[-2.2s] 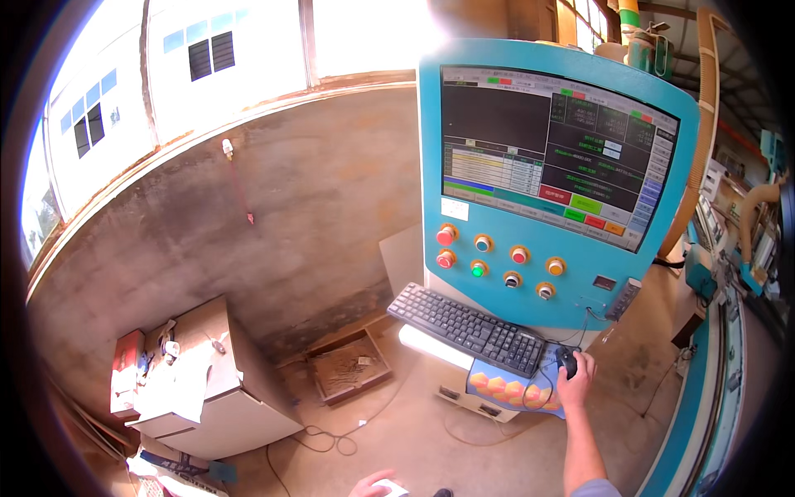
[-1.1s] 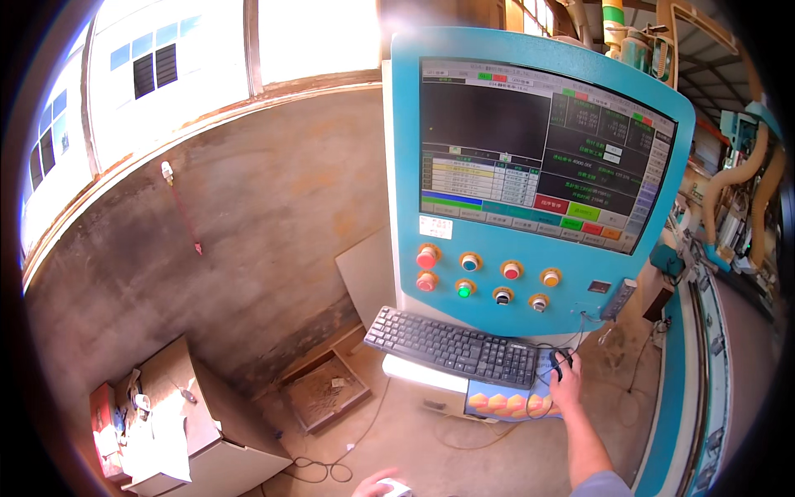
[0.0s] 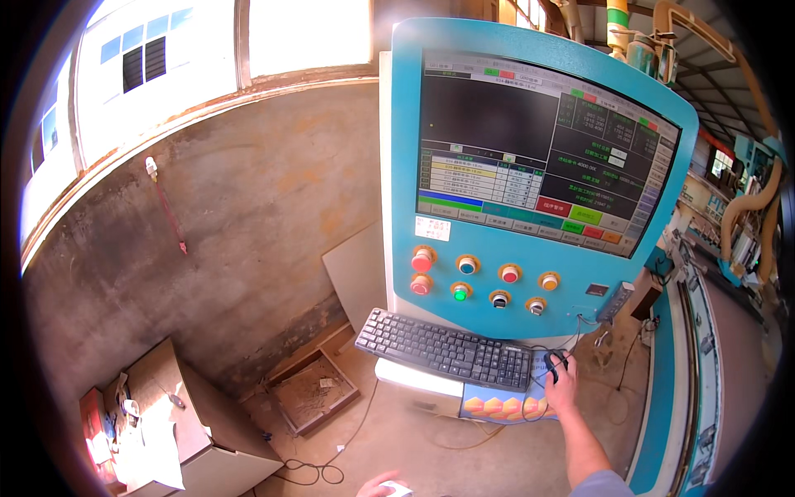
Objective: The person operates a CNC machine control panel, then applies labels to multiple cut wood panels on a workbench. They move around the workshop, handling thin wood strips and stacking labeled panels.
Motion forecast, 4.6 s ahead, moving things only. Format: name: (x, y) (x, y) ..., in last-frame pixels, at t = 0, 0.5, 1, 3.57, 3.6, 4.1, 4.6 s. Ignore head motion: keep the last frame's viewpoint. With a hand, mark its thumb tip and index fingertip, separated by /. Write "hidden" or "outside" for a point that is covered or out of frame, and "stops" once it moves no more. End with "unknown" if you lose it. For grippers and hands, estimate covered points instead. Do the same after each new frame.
left hand: (389, 490)/(397, 472) (387, 492)/(395, 474) (387, 495)/(397, 479) outside/(407, 490) outside/(407, 490) outside/(410, 489) outside/(420, 496)

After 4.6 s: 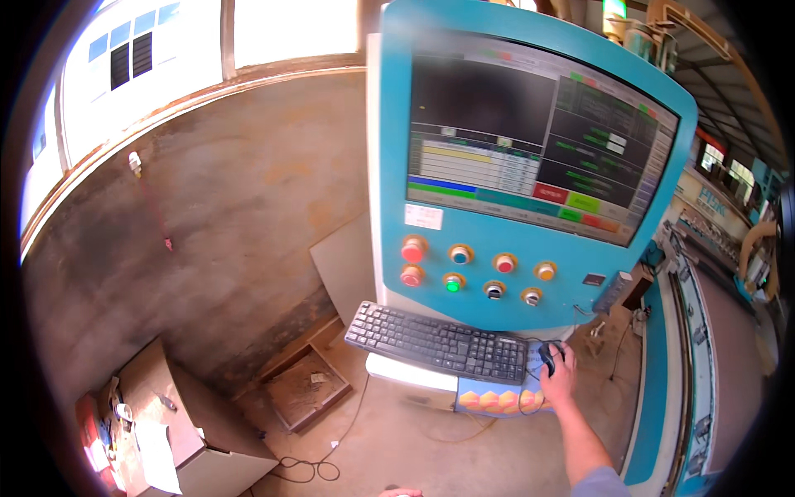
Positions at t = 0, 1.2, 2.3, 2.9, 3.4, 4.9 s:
black computer mouse: (549, 355) (690, 448) hidden hidden hidden hidden

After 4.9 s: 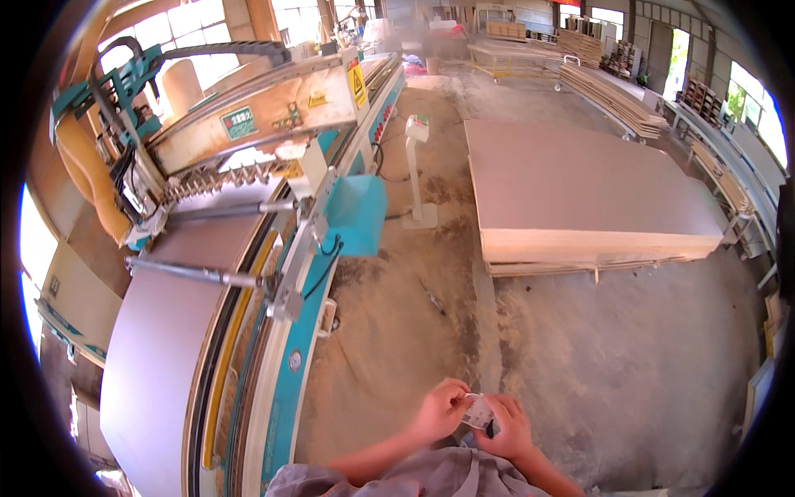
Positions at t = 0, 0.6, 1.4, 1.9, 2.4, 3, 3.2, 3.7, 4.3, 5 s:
roll of white labels: (477, 411) (452, 198) (409, 123) (409, 105) (434, 141) (436, 137) (438, 140) (421, 116) (403, 91) (394, 95)
black air blow gun with blue hose: hidden hidden (415, 173) (415, 173) (415, 173) (415, 173) (417, 161) (411, 85) (378, 70) (368, 72)
left hand: (469, 400)/(465, 401) (457, 209)/(455, 214) (408, 121)/(409, 124) (408, 103)/(406, 107) (430, 142)/(432, 146) (435, 141)/(438, 143) (436, 144)/(439, 150) (424, 106)/(420, 110) (397, 88)/(396, 91) (389, 91)/(385, 98)
right hand: (479, 427)/(486, 399) (456, 205)/(454, 187) (432, 127)/(430, 125) (428, 111)/(426, 112) (433, 144)/(433, 147) (425, 179)/(422, 180) (428, 166)/(426, 169) (423, 90)/(421, 92) (386, 77)/(378, 76) (373, 77)/(371, 75)

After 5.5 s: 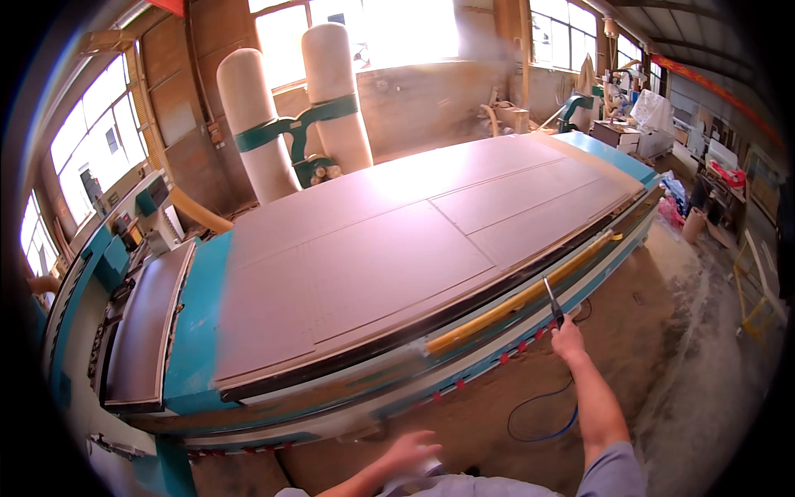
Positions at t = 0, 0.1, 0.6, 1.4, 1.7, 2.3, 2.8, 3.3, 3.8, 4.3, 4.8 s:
roll of white labels: (429, 467) (454, 456) (533, 376) (628, 284) (634, 269) (619, 219) (626, 179) (633, 170) (635, 169) (636, 170) (637, 178)
black air blow gun with blue hose: (555, 309) (580, 299) (642, 258) (649, 216) (635, 205) (623, 176) (633, 161) stops
left hand: (437, 454)/(435, 438) (462, 436)/(456, 424) (544, 356)/(534, 354) (633, 271)/(623, 275) (636, 256)/(630, 263) (610, 211)/(605, 217) (626, 174)/(613, 181) (637, 168)/(622, 170) (639, 177)/(630, 166) (640, 178)/(632, 166) (641, 186)/(628, 173)
right hand: (554, 330)/(564, 316) (577, 319)/(586, 306) (642, 275)/(649, 264) (652, 230)/(650, 220) (641, 219)/(631, 209) (622, 179)/(622, 181) (630, 177)/(625, 171) (635, 174)/(634, 169) (636, 168)/(636, 164) (639, 169)/(637, 164) (638, 176)/(636, 174)

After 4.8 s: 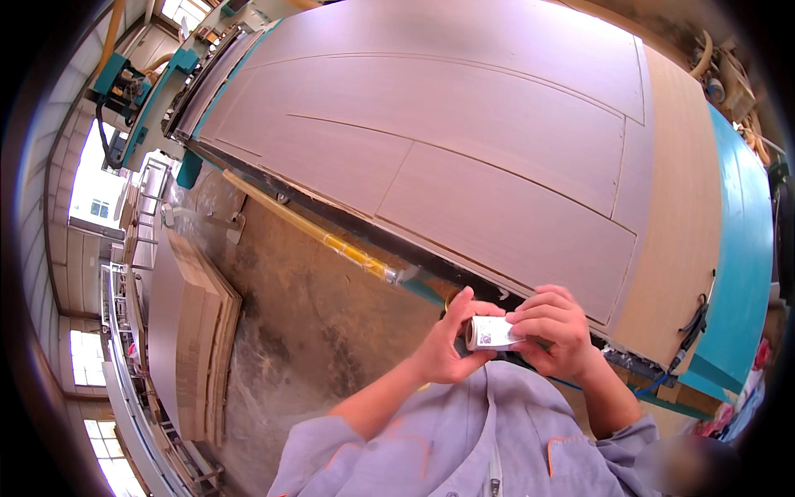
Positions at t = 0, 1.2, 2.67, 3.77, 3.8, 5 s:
roll of white labels: (493, 333) (422, 328) (277, 229) (277, 242) (277, 238) (309, 215)
left hand: (491, 353)/(469, 284) (421, 339)/(400, 301) (280, 240)/(272, 217) (273, 235)/(273, 234) (272, 231)/(272, 232) (303, 222)/(304, 211)
right hand: (520, 340)/(520, 332) (506, 289)/(512, 255) (285, 241)/(276, 223) (335, 181)/(334, 155) (333, 180)/(333, 154) (367, 141)/(368, 143)

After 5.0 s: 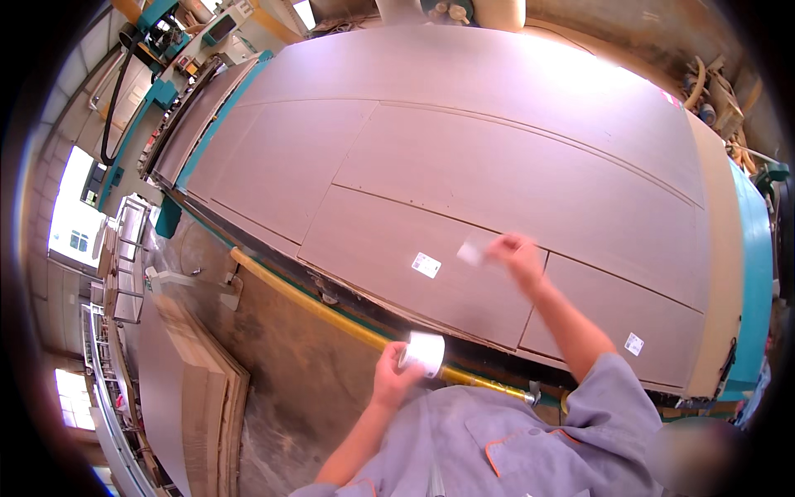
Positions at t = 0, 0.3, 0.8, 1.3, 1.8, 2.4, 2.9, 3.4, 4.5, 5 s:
roll of white labels: (424, 354) (414, 350) (362, 316) (266, 329) (226, 332) (211, 280) (211, 225) (205, 209) (199, 239) (198, 223)
white printed label: (471, 253) (527, 183) stops
white printed label: hidden hidden hidden hidden hidden (305, 147) (290, 162) stops
white printed label: hidden hidden hidden hidden hidden hidden hidden hidden (235, 139) (216, 177)
left hand: (421, 366)/(410, 346) (408, 359)/(399, 339) (359, 324)/(352, 314) (268, 332)/(274, 327) (229, 332)/(234, 327) (209, 284)/(212, 279) (208, 223)/(213, 221) (204, 207)/(212, 209) (196, 241)/(202, 239) (195, 224)/(201, 222)
right hand: (491, 251)/(489, 253) (536, 193)/(536, 185) (524, 242)/(526, 216) (274, 341)/(260, 332) (229, 327)/(223, 323) (301, 149)/(305, 151) (290, 192)/(293, 172) (208, 213)/(203, 206) (236, 143)/(236, 142) (216, 195)/(217, 180)

